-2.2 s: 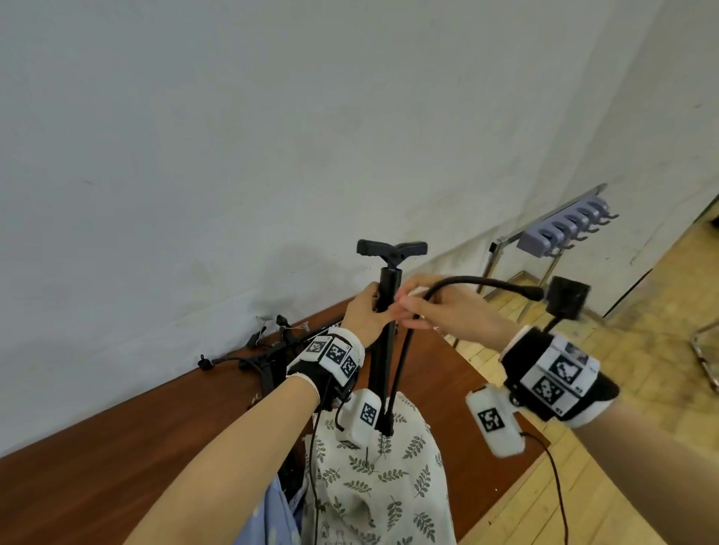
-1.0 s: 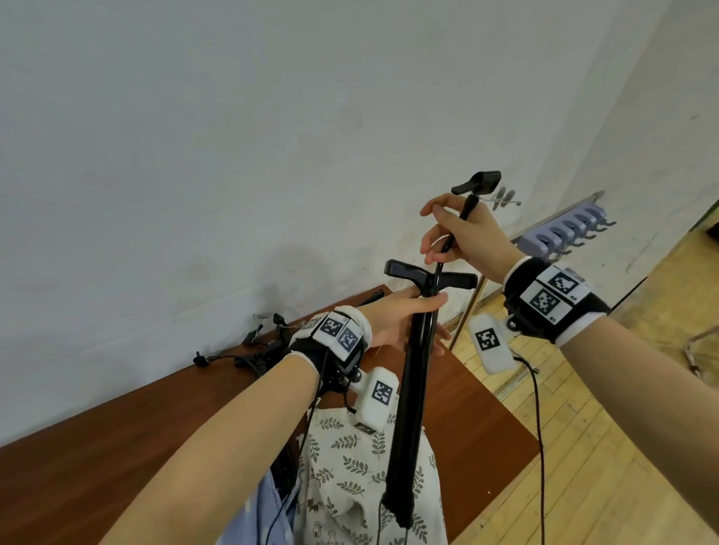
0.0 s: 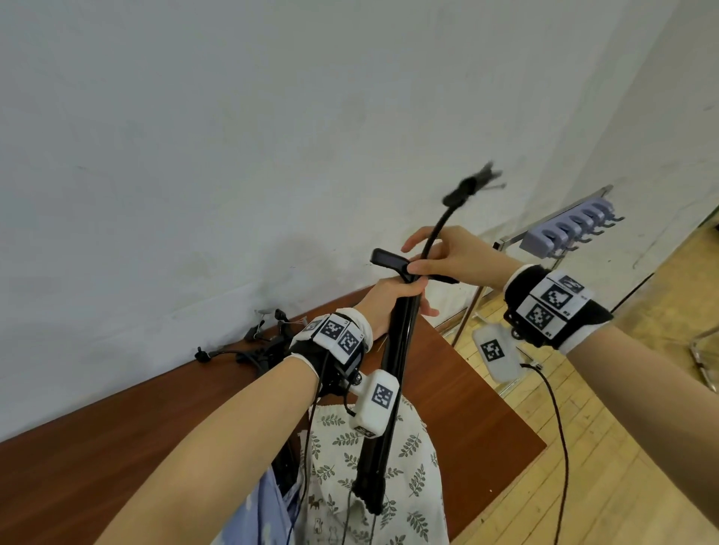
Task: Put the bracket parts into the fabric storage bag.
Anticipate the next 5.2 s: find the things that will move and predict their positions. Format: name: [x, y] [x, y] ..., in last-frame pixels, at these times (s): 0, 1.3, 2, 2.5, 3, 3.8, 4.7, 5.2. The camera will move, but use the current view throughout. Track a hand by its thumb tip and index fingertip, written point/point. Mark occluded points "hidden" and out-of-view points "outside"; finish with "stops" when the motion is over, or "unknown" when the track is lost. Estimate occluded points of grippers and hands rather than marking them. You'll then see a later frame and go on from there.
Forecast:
black hand pump with hose: [391, 371] [403, 352] [465, 292] [457, 331] [445, 352] [438, 428] [460, 485] [470, 487]
leaf-print drawstring bag: [380, 478] [380, 478] [380, 478] [375, 466] [374, 415] [382, 402] [392, 405] [398, 402]
left hand: [426, 279]/[424, 296] [424, 289]/[421, 284] [330, 374]/[326, 379] [327, 394]/[315, 401] [358, 323]/[359, 327] [350, 450]/[345, 446] [367, 440]/[371, 441] [414, 450]/[433, 402]
right hand: [406, 265]/[406, 255] [400, 325]/[399, 281] [463, 261]/[476, 257] [467, 286]/[467, 292] [444, 286]/[444, 296] [434, 354]/[436, 363] [466, 405]/[464, 418] [475, 409]/[473, 421]

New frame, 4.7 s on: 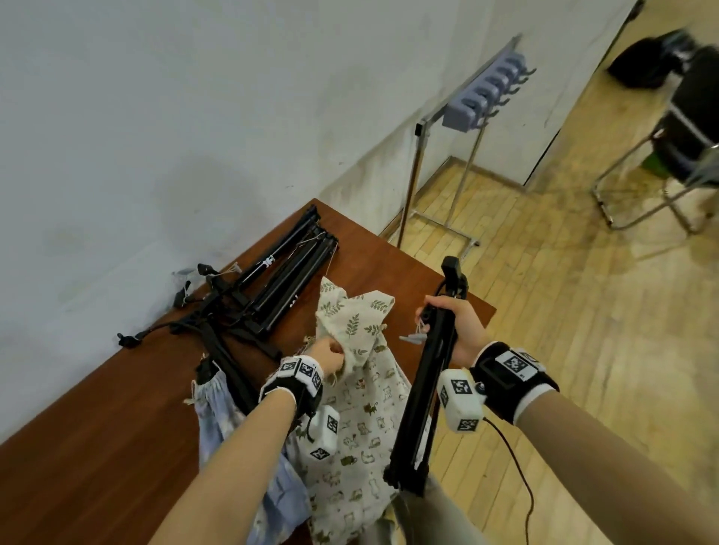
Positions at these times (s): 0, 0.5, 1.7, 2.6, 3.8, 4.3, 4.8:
black hand pump with hose: [431, 371] [440, 370] [416, 443] [410, 407] [386, 369] [361, 371] [337, 373]
leaf-print drawstring bag: [353, 320] [358, 317] [364, 326] [384, 312] [329, 290] [353, 306] [352, 301]
left hand: [337, 360]/[341, 360] [383, 355]/[391, 306] [353, 315]/[360, 315] [340, 331]/[364, 329] [317, 275]/[303, 303] [338, 304]/[349, 305] [326, 284]/[333, 304]
right hand: [422, 299]/[423, 311] [431, 300]/[431, 311] [352, 420]/[356, 418] [348, 345]/[353, 351] [329, 288]/[329, 321] unknown

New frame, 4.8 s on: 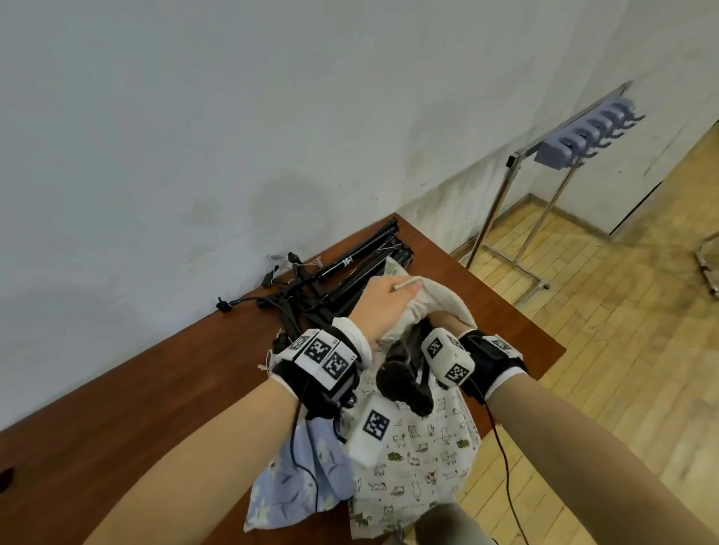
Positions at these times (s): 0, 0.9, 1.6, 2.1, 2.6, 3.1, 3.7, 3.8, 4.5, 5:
black hand pump with hose: [407, 365] [382, 307] [392, 296] [390, 294] [394, 267] [426, 270] [464, 264] [467, 279] [496, 266] [487, 270]
leaf-print drawstring bag: [427, 306] [379, 337] [393, 351] [393, 348] [403, 329] [421, 298] [487, 313] [487, 322] [498, 311] [499, 312]
left hand: [416, 281]/[418, 300] [363, 268]/[369, 274] [398, 226]/[370, 270] [402, 239]/[380, 277] [404, 238]/[372, 256] [435, 250]/[413, 257] [465, 252]/[445, 265] [471, 260]/[456, 275] [447, 237]/[450, 244] [510, 239]/[509, 214]
right hand: [395, 310]/[403, 318] [372, 273]/[361, 285] [412, 286]/[401, 273] [432, 305]/[440, 313] [470, 299]/[474, 300] [458, 227]/[455, 211] [481, 233]/[466, 203] [468, 262]/[454, 232] [493, 242]/[484, 247] [484, 252]/[479, 256]

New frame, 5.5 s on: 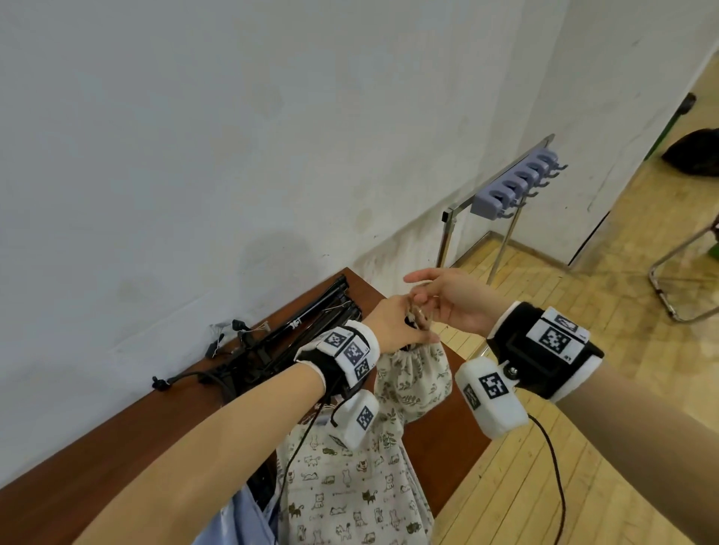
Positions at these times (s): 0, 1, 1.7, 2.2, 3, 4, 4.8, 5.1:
black hand pump with hose: [398, 333] [389, 312] [399, 297] [399, 313] hidden hidden hidden hidden
leaf-print drawstring bag: [416, 380] [432, 350] [400, 348] [406, 379] [276, 498] outside outside [209, 513]
cat-print drawstring bag: [351, 489] [351, 489] [351, 489] [351, 489] [351, 489] [329, 525] [329, 492] [332, 493]
left hand: [438, 337]/[428, 316] [402, 336]/[410, 308] [421, 284]/[427, 270] [409, 275]/[410, 267] [271, 416]/[258, 424] [218, 466]/[190, 456] [227, 445]/[174, 418] [255, 436]/[253, 437]
right hand: [420, 299]/[405, 282] [451, 264]/[469, 274] [413, 260]/[409, 273] [415, 304]/[404, 266] [226, 443]/[233, 440] [345, 433]/[353, 421] [359, 398]/[358, 401] [355, 419]/[353, 424]

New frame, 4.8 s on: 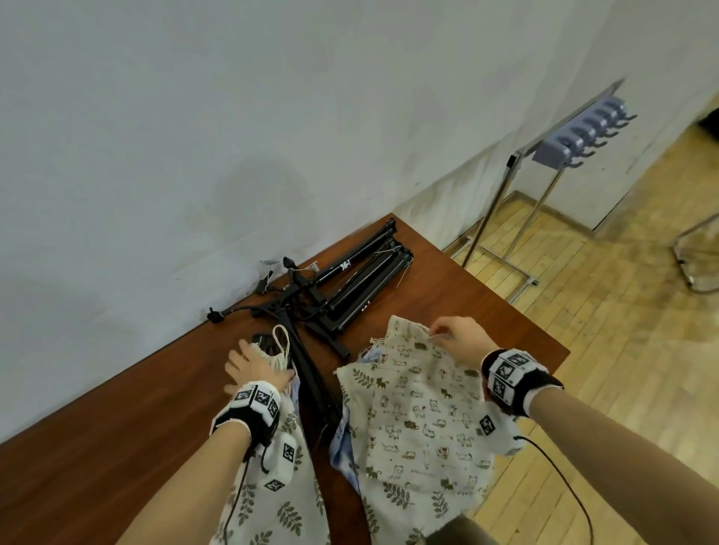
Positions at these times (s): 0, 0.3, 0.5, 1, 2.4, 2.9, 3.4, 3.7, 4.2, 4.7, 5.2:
leaf-print drawstring bag: [275, 478] [278, 435] stops
black hand pump with hose: [315, 388] [321, 399] [321, 393] [319, 403] [365, 289] [401, 312] [449, 338] [452, 337] [453, 309] [453, 318] [460, 334]
cat-print drawstring bag: [418, 416] [420, 418] [413, 418] [422, 410] [453, 436] stops
left hand: [295, 373]/[242, 345] [323, 367]/[319, 368] [318, 365]/[298, 349] [327, 352]/[312, 360] [392, 281]/[387, 259] [436, 289]/[434, 275] [474, 336]/[482, 329] [481, 352]/[480, 353] [472, 243]/[463, 246] [499, 237]/[496, 219] [491, 228]/[495, 218]
right hand: [431, 336]/[429, 338] [425, 356]/[423, 360] [423, 369]/[422, 372] [428, 365]/[423, 368] [358, 264]/[364, 250] [412, 222]/[413, 241] [479, 179]/[487, 177] [493, 204]/[502, 193] [503, 190]/[513, 185] [495, 204]/[502, 205] [505, 185]/[492, 181]

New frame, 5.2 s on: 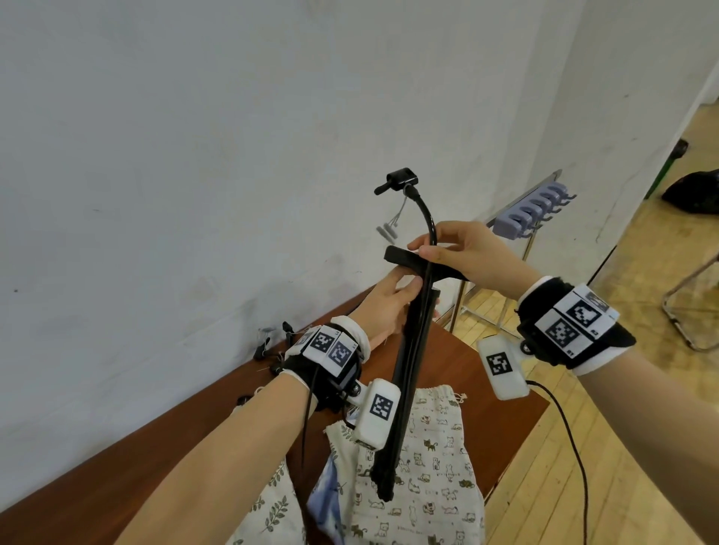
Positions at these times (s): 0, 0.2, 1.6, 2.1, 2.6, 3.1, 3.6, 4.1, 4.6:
black hand pump with hose: [409, 365] [411, 366] [402, 352] [433, 352] [486, 330] [487, 333] [488, 330] [506, 271] [465, 335]
cat-print drawstring bag: [421, 470] [421, 470] [421, 470] [421, 470] [412, 436] [414, 433] [416, 438] [411, 374] [420, 310]
left hand: [420, 279]/[426, 272] [420, 272]/[429, 267] [412, 269]/[424, 278] [439, 272]/[439, 280] [383, 372]/[375, 375] [385, 375]/[380, 378] [380, 382]/[373, 383] [391, 333]/[383, 336] [385, 326]/[397, 288]
right hand: [419, 247]/[414, 246] [420, 246]/[417, 247] [422, 278]/[416, 270] [414, 330]/[411, 297] [470, 308]/[470, 305] [474, 305]/[473, 305] [488, 304]/[489, 300] [526, 242]/[526, 243] [456, 286]/[428, 294]

